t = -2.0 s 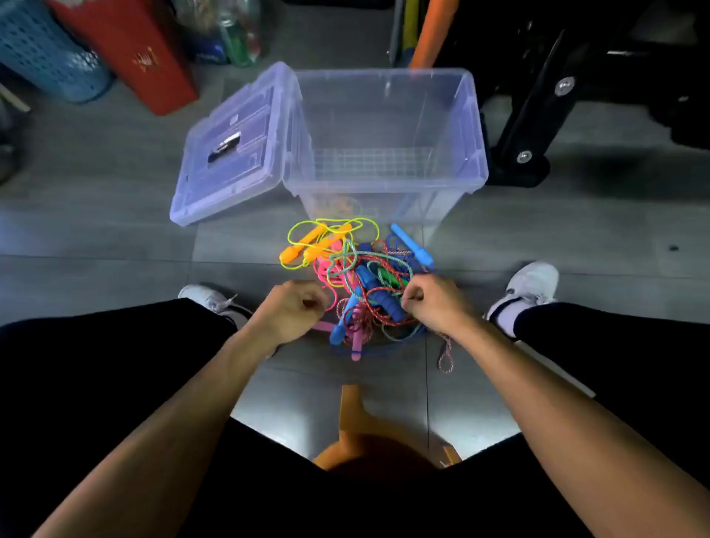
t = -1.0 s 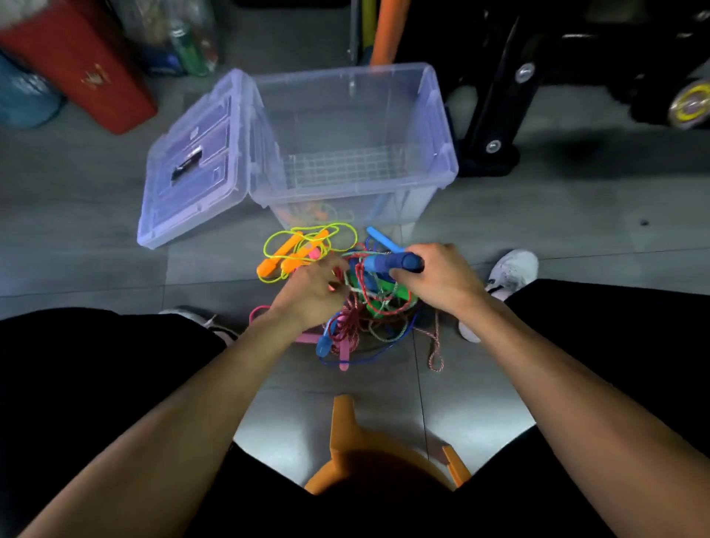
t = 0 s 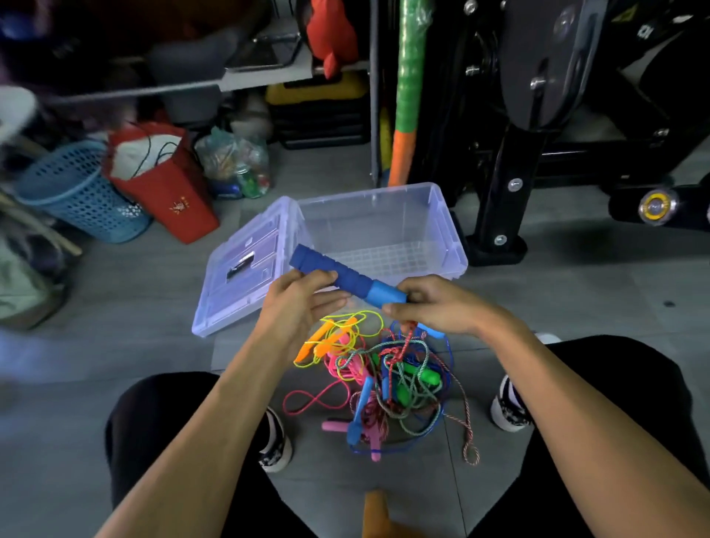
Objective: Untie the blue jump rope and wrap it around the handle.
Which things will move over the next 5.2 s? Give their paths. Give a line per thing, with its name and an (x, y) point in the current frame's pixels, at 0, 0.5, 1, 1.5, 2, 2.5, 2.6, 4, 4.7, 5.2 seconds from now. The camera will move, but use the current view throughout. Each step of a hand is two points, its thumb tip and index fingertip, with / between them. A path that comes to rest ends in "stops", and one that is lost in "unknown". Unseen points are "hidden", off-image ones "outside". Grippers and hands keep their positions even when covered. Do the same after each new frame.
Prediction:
blue-handled jump rope with red cord: (353, 282) (350, 273) (340, 286) (299, 266) (306, 247) (302, 252) (306, 257) (319, 242) (326, 247) (321, 253)
left hand: (339, 276)/(331, 269) (349, 282)/(338, 292) (371, 270)/(367, 274) (324, 253)/(322, 255) (320, 222)/(320, 222) (327, 241)/(315, 256) (332, 236)/(324, 247) (341, 213)/(338, 220) (352, 224)/(346, 222) (344, 231)/(341, 236)
right hand: (380, 308)/(389, 313) (404, 290)/(405, 299) (392, 302)/(392, 317) (378, 273)/(382, 286) (380, 237)/(377, 247) (386, 231)/(398, 248) (386, 240)/(400, 256) (370, 266)/(370, 264) (418, 222)/(409, 230) (415, 220)/(424, 244)

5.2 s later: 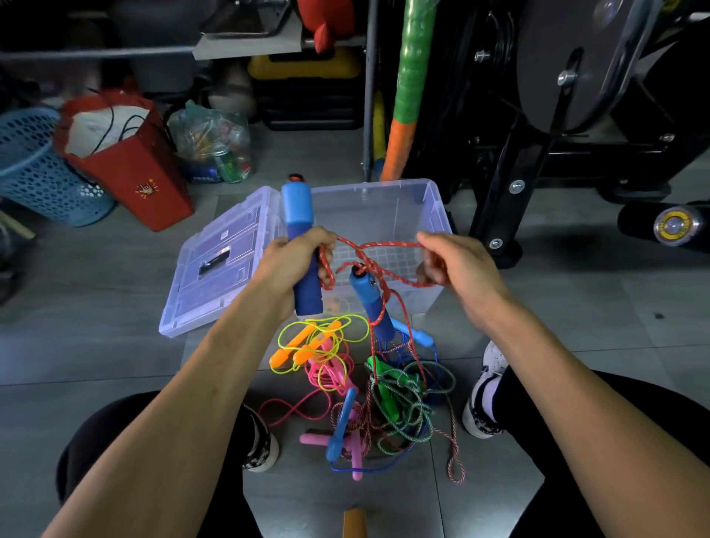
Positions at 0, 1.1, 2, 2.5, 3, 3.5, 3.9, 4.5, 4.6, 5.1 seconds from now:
blue-handled jump rope with red cord: (305, 266) (319, 278) (350, 281) (297, 267) (365, 287) (319, 269) (362, 288) (353, 294) (347, 296) (297, 297)
left hand: (334, 241)/(330, 248) (330, 231)/(330, 239) (372, 309)/(355, 311) (313, 229)/(313, 234) (387, 310)/(365, 313) (335, 280)/(323, 283) (386, 298)/(373, 307) (371, 314)/(363, 315) (378, 297)/(372, 303) (306, 257)/(300, 266)
right hand: (417, 233)/(428, 264) (362, 309)/(355, 290) (378, 292)/(392, 310) (394, 309)/(410, 327) (385, 300)/(400, 315) (399, 307)/(410, 324) (393, 303)/(402, 317) (410, 294)/(401, 300) (412, 295)/(401, 300) (467, 282)/(454, 263)

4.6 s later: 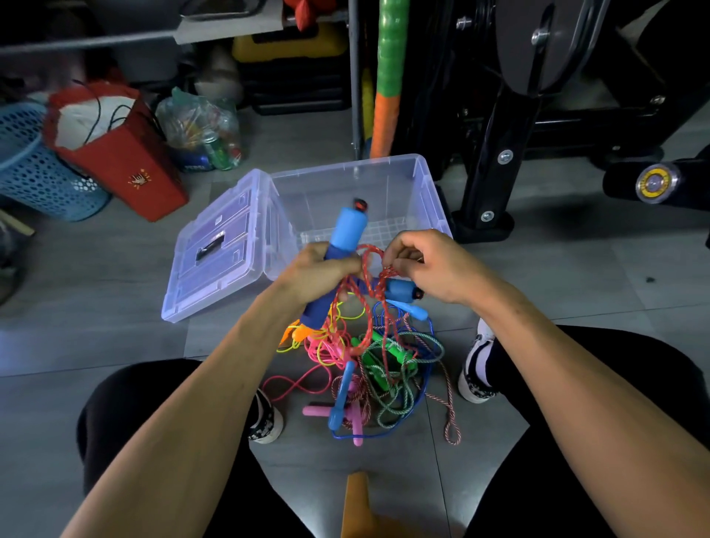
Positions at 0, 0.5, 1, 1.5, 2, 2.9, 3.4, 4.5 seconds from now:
blue-handled jump rope with red cord: (334, 266) (287, 270) (298, 264) (348, 269) (289, 273) (307, 255) (304, 241) (302, 278)
left hand: (364, 265)/(358, 271) (294, 231)/(288, 240) (313, 229)/(303, 233) (346, 284)/(342, 283) (319, 243)/(311, 246) (342, 238)/(340, 239) (335, 241)/(336, 243) (336, 245)/(331, 246)
right hand: (397, 262)/(386, 267) (451, 248)/(438, 231) (427, 241)/(426, 238) (420, 237)/(427, 247) (409, 256)/(426, 273) (401, 227)/(381, 232) (384, 238)/(381, 264) (365, 267)/(363, 261)

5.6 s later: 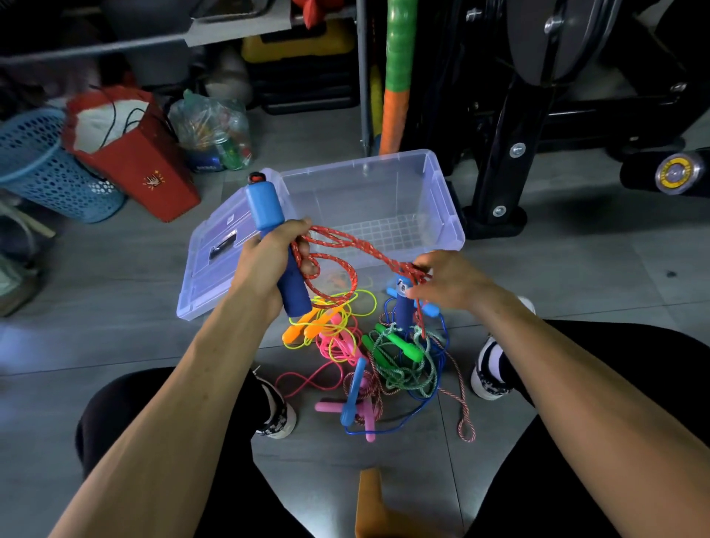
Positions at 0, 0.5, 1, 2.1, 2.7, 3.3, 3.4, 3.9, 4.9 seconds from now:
blue-handled jump rope with red cord: (288, 272) (301, 276) (304, 272) (254, 262) (286, 266) (309, 243) (317, 240) (338, 261) (304, 264)
left hand: (310, 226)/(300, 236) (342, 244)/(336, 255) (322, 234)/(320, 237) (281, 235)/(274, 238) (312, 231)/(313, 237) (334, 242)/(324, 255) (345, 240)/(348, 241) (378, 246)/(372, 255) (324, 223)/(324, 232)
right hand: (407, 295)/(414, 287) (391, 253)/(381, 254) (398, 261)/(404, 263) (429, 249)/(421, 260) (404, 265)/(411, 276) (413, 235)/(411, 250) (408, 244)/(405, 257) (432, 237)/(423, 247) (406, 267)/(391, 269)

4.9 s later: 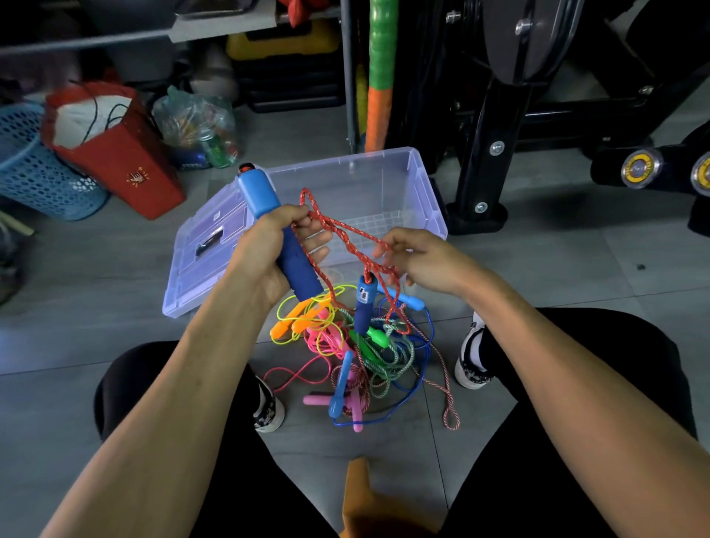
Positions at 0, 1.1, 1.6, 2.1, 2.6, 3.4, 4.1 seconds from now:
blue-handled jump rope with red cord: (291, 253) (261, 251) (293, 245) (299, 260) (290, 258) (287, 255) (302, 261)
left hand: (309, 213)/(309, 221) (275, 209)/(273, 215) (298, 211)/(301, 213) (305, 221)/(310, 226) (296, 218)/(302, 224) (294, 216)/(298, 223) (307, 227)/(308, 235)
right hand: (389, 256)/(375, 258) (368, 253)/(369, 250) (377, 255)/(358, 239) (375, 237)/(373, 243) (355, 273)/(360, 280) (365, 241)/(360, 246) (379, 261)/(369, 250)

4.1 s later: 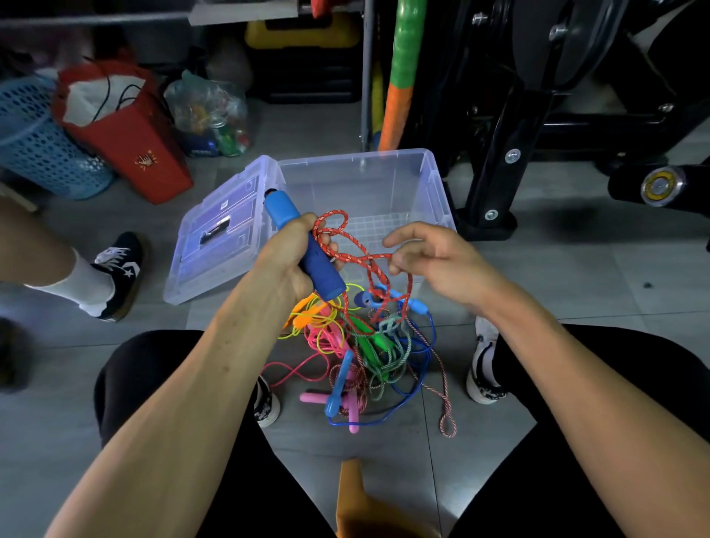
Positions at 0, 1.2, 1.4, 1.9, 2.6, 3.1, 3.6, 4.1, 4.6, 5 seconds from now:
blue-handled jump rope with red cord: (314, 257) (300, 259) (291, 261) (302, 266) (344, 256) (324, 281) (306, 266) (315, 224) (290, 218) (274, 217)
left hand: (321, 223)/(322, 230) (307, 224)/(306, 232) (295, 228)/(292, 235) (320, 248)/(314, 246) (384, 243)/(366, 254) (338, 251)/(331, 256) (327, 240)/(318, 243) (360, 215)/(345, 228) (329, 197)/(318, 209) (308, 201)/(292, 216)
right hand: (393, 262)/(384, 250) (364, 277)/(358, 276) (399, 241)/(400, 242) (412, 257)/(426, 273) (419, 241)/(419, 261) (462, 210)/(444, 220) (478, 237)/(470, 231) (428, 284)/(431, 291) (370, 287)/(375, 287) (396, 272)/(406, 274)

